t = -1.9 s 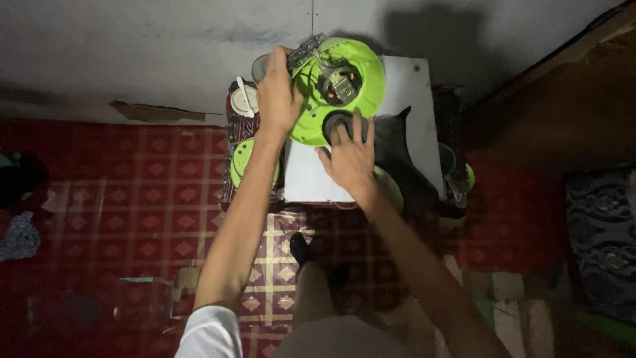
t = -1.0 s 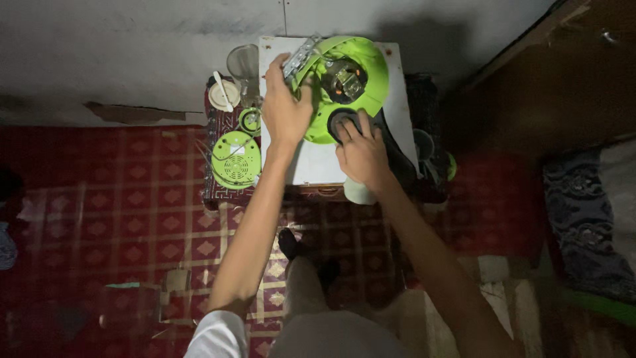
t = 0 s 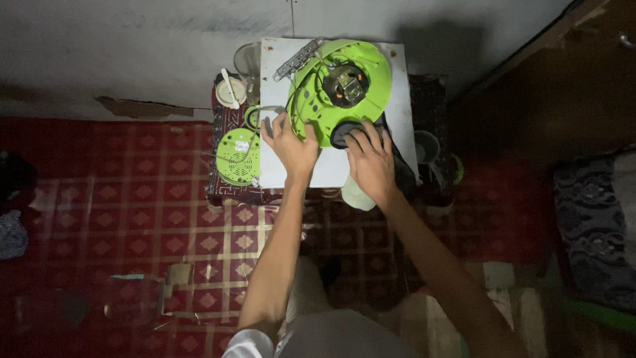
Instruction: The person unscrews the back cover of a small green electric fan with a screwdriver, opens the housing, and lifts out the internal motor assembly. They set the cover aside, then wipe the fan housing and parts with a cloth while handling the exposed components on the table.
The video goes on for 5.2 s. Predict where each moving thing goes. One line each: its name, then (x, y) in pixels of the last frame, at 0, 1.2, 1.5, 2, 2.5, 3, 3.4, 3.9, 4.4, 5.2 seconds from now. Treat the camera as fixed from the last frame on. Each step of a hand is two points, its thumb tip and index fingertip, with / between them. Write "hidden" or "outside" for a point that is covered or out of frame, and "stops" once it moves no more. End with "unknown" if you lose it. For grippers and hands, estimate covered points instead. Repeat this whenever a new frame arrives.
dark gray and pale green cloth: (379, 161) (373, 161) (387, 177) (374, 161) (373, 158) (375, 164) (368, 158) (371, 163) (362, 159) (367, 157)
left hand: (307, 125)/(294, 116) (301, 132)/(294, 122) (301, 133)/(293, 121) (300, 132)/(294, 121) (302, 132)/(296, 122) (302, 133)/(296, 121) (302, 131)/(297, 123) (302, 131)/(296, 122) (296, 129)/(296, 132) (300, 133)/(298, 134)
right hand: (346, 153)/(347, 138) (338, 176)/(350, 148) (378, 176)/(403, 147) (318, 162)/(330, 138) (351, 175)/(342, 151) (355, 148)/(351, 138) (317, 162)/(317, 141) (383, 159)/(376, 155) (308, 173)/(314, 140) (334, 178)/(330, 158)

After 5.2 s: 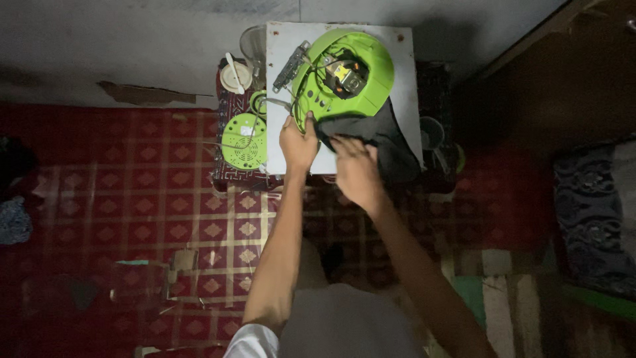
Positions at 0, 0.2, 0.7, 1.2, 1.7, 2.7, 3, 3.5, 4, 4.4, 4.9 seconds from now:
dark gray and pale green cloth: (375, 139) (379, 154) (366, 137) (367, 141) (377, 147) (366, 141) (366, 141) (361, 143) (362, 140) (360, 144) (385, 142)
left hand: (308, 115)/(306, 116) (310, 115)/(307, 119) (313, 121)/(311, 118) (311, 118)/(309, 121) (314, 116)/(308, 123) (312, 130)/(306, 126) (310, 124)/(305, 123) (299, 122)/(305, 130) (300, 120)/(307, 128) (311, 127)/(305, 131) (312, 127)/(306, 129)
right hand: (342, 160)/(338, 141) (380, 149)/(376, 139) (324, 126)/(327, 99) (326, 149)/(324, 125) (390, 145)/(390, 130) (315, 133)/(331, 102) (302, 120)/(335, 104) (293, 124)/(332, 105) (294, 129)/(331, 106) (310, 155)/(344, 126) (365, 128)/(402, 117)

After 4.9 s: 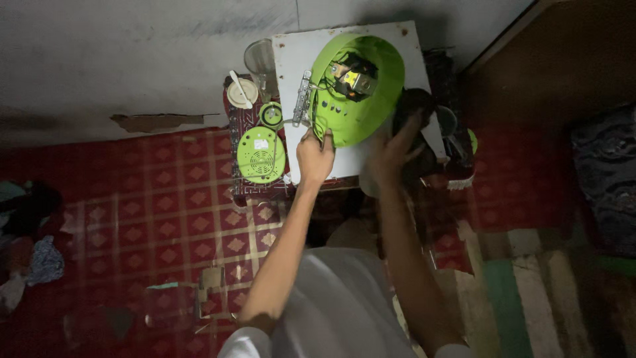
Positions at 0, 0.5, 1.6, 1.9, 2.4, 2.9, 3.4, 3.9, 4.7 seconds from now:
dark gray and pale green cloth: (402, 137) (390, 137) (386, 138) (383, 138) (391, 141) (382, 138) (381, 137) (383, 137) (408, 148)
right hand: (381, 125)/(417, 110) (352, 144)/(364, 119) (329, 141)/(345, 111) (334, 147)/(349, 117) (384, 115)/(378, 103) (339, 152)/(354, 123) (338, 152)/(354, 119) (338, 147)/(356, 115) (428, 132)/(432, 127)

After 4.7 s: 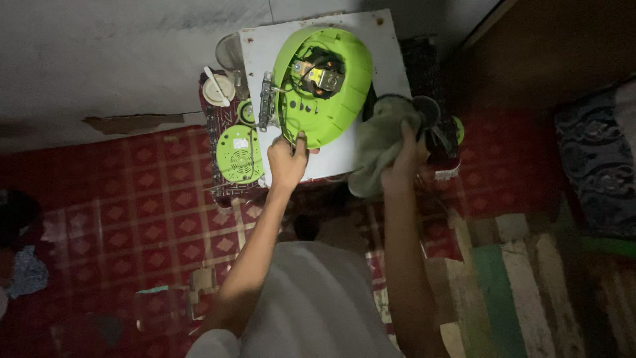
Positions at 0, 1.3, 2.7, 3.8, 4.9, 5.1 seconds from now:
dark gray and pale green cloth: (388, 142) (362, 139) (362, 149) (359, 145) (362, 137) (361, 135)
left hand: (302, 132)/(306, 142) (304, 136)/(299, 138) (297, 141)/(292, 132) stops
right hand: (407, 126)/(412, 120) (318, 155)/(314, 133) (314, 178)/(325, 143) (309, 159)/(319, 127) (311, 140)/(320, 107) (314, 131)/(323, 99)

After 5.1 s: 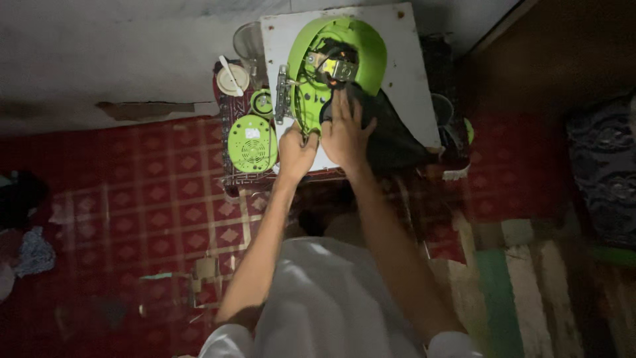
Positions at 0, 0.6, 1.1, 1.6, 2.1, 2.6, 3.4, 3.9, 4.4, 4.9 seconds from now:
dark gray and pale green cloth: (376, 129) (375, 136) (377, 138) (375, 136) (368, 137) (361, 135) (357, 135) stops
left hand: (314, 132)/(308, 127) (309, 129)/(305, 122) (311, 127)/(304, 123) (311, 132)/(304, 124) (311, 132)/(306, 122) (303, 131)/(304, 134) (305, 131)/(291, 114) (313, 132)/(296, 121) (312, 134)/(296, 112) (317, 129)/(290, 110)
right hand: (329, 123)/(339, 91) (324, 154)/(326, 123) (349, 111)/(346, 107) (331, 120)/(331, 99) (321, 133)/(327, 107) (298, 134)/(317, 96) (301, 133)/(324, 93) (309, 123)/(339, 95) (310, 142)/(328, 107) (300, 125)/(327, 94)

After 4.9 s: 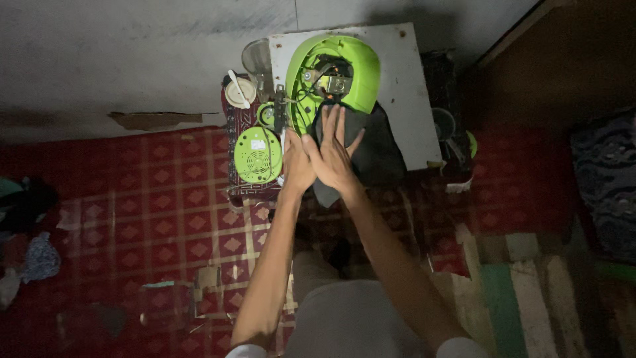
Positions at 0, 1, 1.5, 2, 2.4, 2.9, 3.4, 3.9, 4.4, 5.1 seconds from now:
dark gray and pale green cloth: (358, 147) (359, 145) (359, 145) (359, 142) (359, 142) (362, 148) (361, 145) (362, 140) (368, 152) (389, 148)
left hand: (321, 141)/(295, 122) (324, 146)/(305, 132) (315, 140)/(306, 141) (322, 150)/(306, 139) (322, 151)/(305, 140) (320, 148)/(304, 131) (313, 140)/(302, 133) (315, 140)/(307, 135) (313, 132)/(300, 124) (295, 106)/(298, 111)
right hand: (304, 137)/(331, 108) (311, 114)/(338, 96) (310, 138)/(325, 106) (301, 115)/(324, 92) (317, 126)/(318, 101) (320, 149)/(323, 124) (316, 141)/(321, 109) (325, 128)/(326, 102) (339, 161)/(338, 141) (420, 123)/(423, 108)

